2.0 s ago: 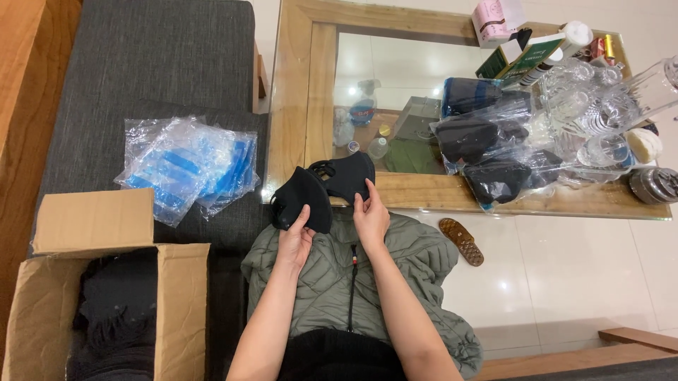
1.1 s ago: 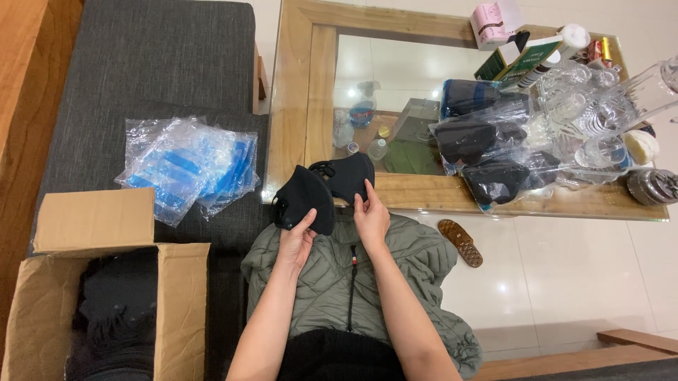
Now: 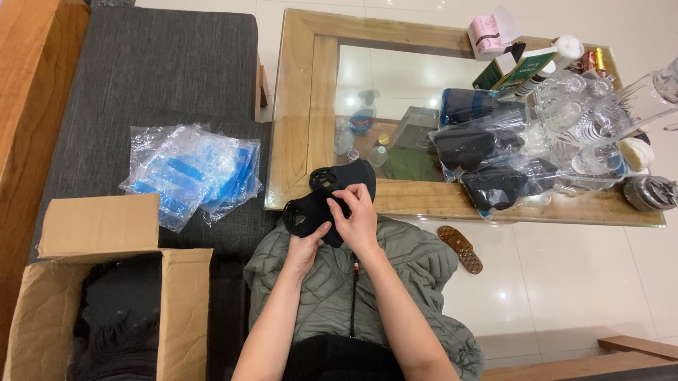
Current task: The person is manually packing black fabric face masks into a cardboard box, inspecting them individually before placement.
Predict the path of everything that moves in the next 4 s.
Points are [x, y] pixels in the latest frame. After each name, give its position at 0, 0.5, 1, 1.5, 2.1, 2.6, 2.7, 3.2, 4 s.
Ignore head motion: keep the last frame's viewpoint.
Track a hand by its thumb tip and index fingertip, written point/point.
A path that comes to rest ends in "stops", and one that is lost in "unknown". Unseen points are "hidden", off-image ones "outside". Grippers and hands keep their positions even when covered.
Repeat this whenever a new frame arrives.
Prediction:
stack of black face masks: [311, 215] [304, 215] [303, 209] [312, 204] [315, 204] [315, 203] [316, 201] [317, 204] [302, 208]
black fabric face mask: [316, 210] [325, 198] [356, 181] [356, 174] [355, 168] stops
left hand: [331, 223]/[319, 208] [321, 217]/[309, 204] [309, 217]/[302, 212] [318, 209]/[310, 199] [323, 209]/[313, 197] [322, 205]/[315, 196] [323, 205]/[315, 195] [326, 209]/[314, 196] [319, 214]/[308, 202]
right hand: [331, 200]/[332, 196] [334, 214]/[330, 213] [364, 199]/[366, 196] [365, 195]/[369, 181] [363, 191]/[367, 177] [363, 190]/[366, 176] [362, 190]/[366, 176] [351, 180]/[345, 168] [327, 217]/[329, 211]

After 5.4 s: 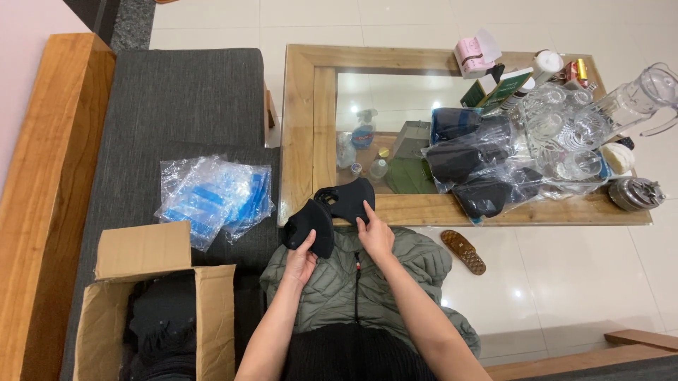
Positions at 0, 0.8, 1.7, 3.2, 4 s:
black fabric face mask: hidden [311, 229] [316, 230] [350, 200] [350, 199]
right hand: [360, 219]/[365, 203] [357, 223]/[363, 205] [330, 212]/[326, 203] [362, 218]/[370, 201] [360, 218]/[364, 202]

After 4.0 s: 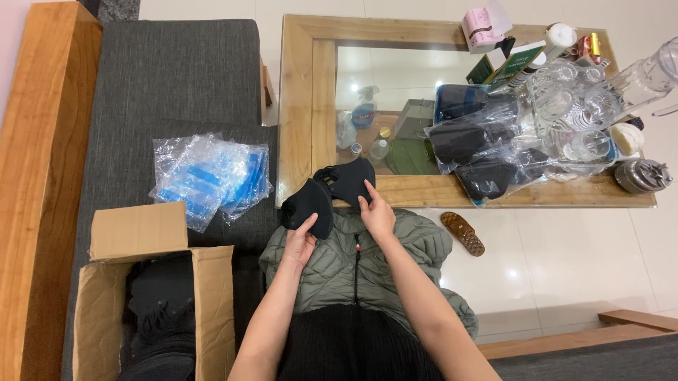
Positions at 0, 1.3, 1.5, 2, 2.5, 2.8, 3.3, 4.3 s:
black fabric face mask: [309, 206] [317, 210] [316, 209] [323, 201] [341, 177] [350, 180] stops
right hand: [361, 199]/[365, 182] [346, 193]/[344, 179] [331, 194]/[330, 183] [329, 221]/[329, 218] [353, 194]/[353, 193] [363, 194]/[366, 193] [365, 197]/[368, 181] [362, 197]/[364, 181]

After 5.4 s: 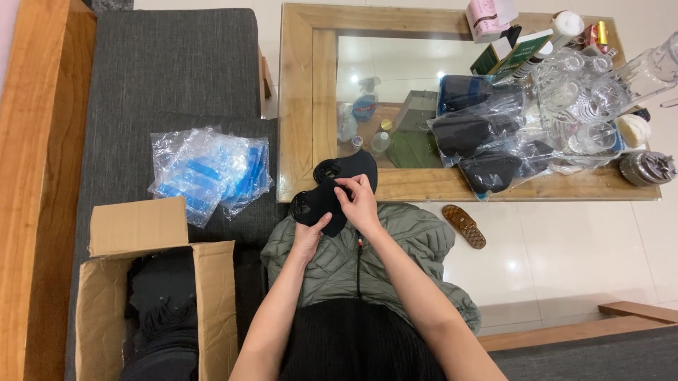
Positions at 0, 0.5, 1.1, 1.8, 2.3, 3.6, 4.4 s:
black fabric face mask: [321, 203] [327, 194] [350, 171] stops
left hand: [332, 213]/[317, 196] [323, 209]/[313, 198] [315, 208]/[309, 200] [317, 208]/[310, 199] [318, 210]/[311, 200] [326, 211]/[315, 197] [320, 209]/[311, 198]
right hand: [338, 189]/[336, 182] [331, 215]/[333, 213] [362, 188]/[362, 188] [366, 191]/[371, 176] [364, 192]/[371, 175] [341, 185]/[339, 176] [329, 213]/[329, 208]

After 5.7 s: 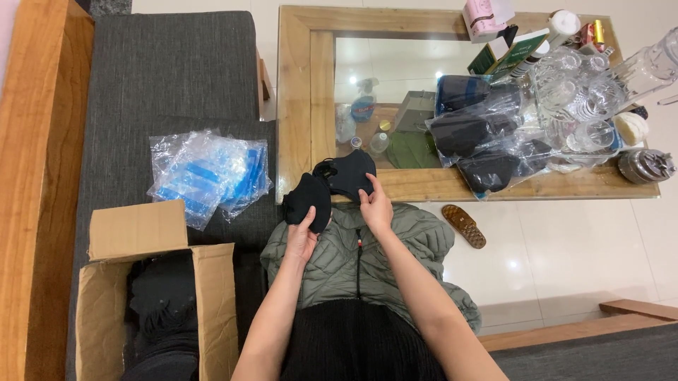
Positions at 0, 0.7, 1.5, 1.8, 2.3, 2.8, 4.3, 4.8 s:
black fabric face mask: hidden [309, 197] [313, 199] [317, 200] [324, 196] [330, 182] [352, 175] [355, 174]
right hand: [363, 191]/[368, 175] [362, 192]/[366, 176] [357, 188]/[361, 173] [334, 187]/[329, 171] [329, 209]/[330, 201] [345, 192]/[344, 194] [365, 192]/[374, 175] [361, 193]/[367, 176]

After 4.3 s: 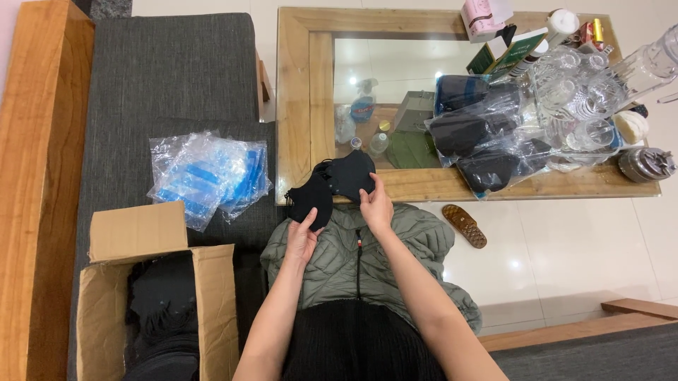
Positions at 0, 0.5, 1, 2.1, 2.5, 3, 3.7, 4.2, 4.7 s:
black fabric face mask: [310, 199] [313, 201] [318, 202] [322, 195] [317, 190] [348, 173] stops
right hand: [363, 191]/[372, 175] [359, 192]/[365, 175] [336, 203]/[337, 193] [329, 209]/[327, 204] [337, 195]/[337, 191] [363, 181]/[365, 182] [365, 186]/[375, 176] [361, 190]/[366, 177] [359, 190]/[362, 176]

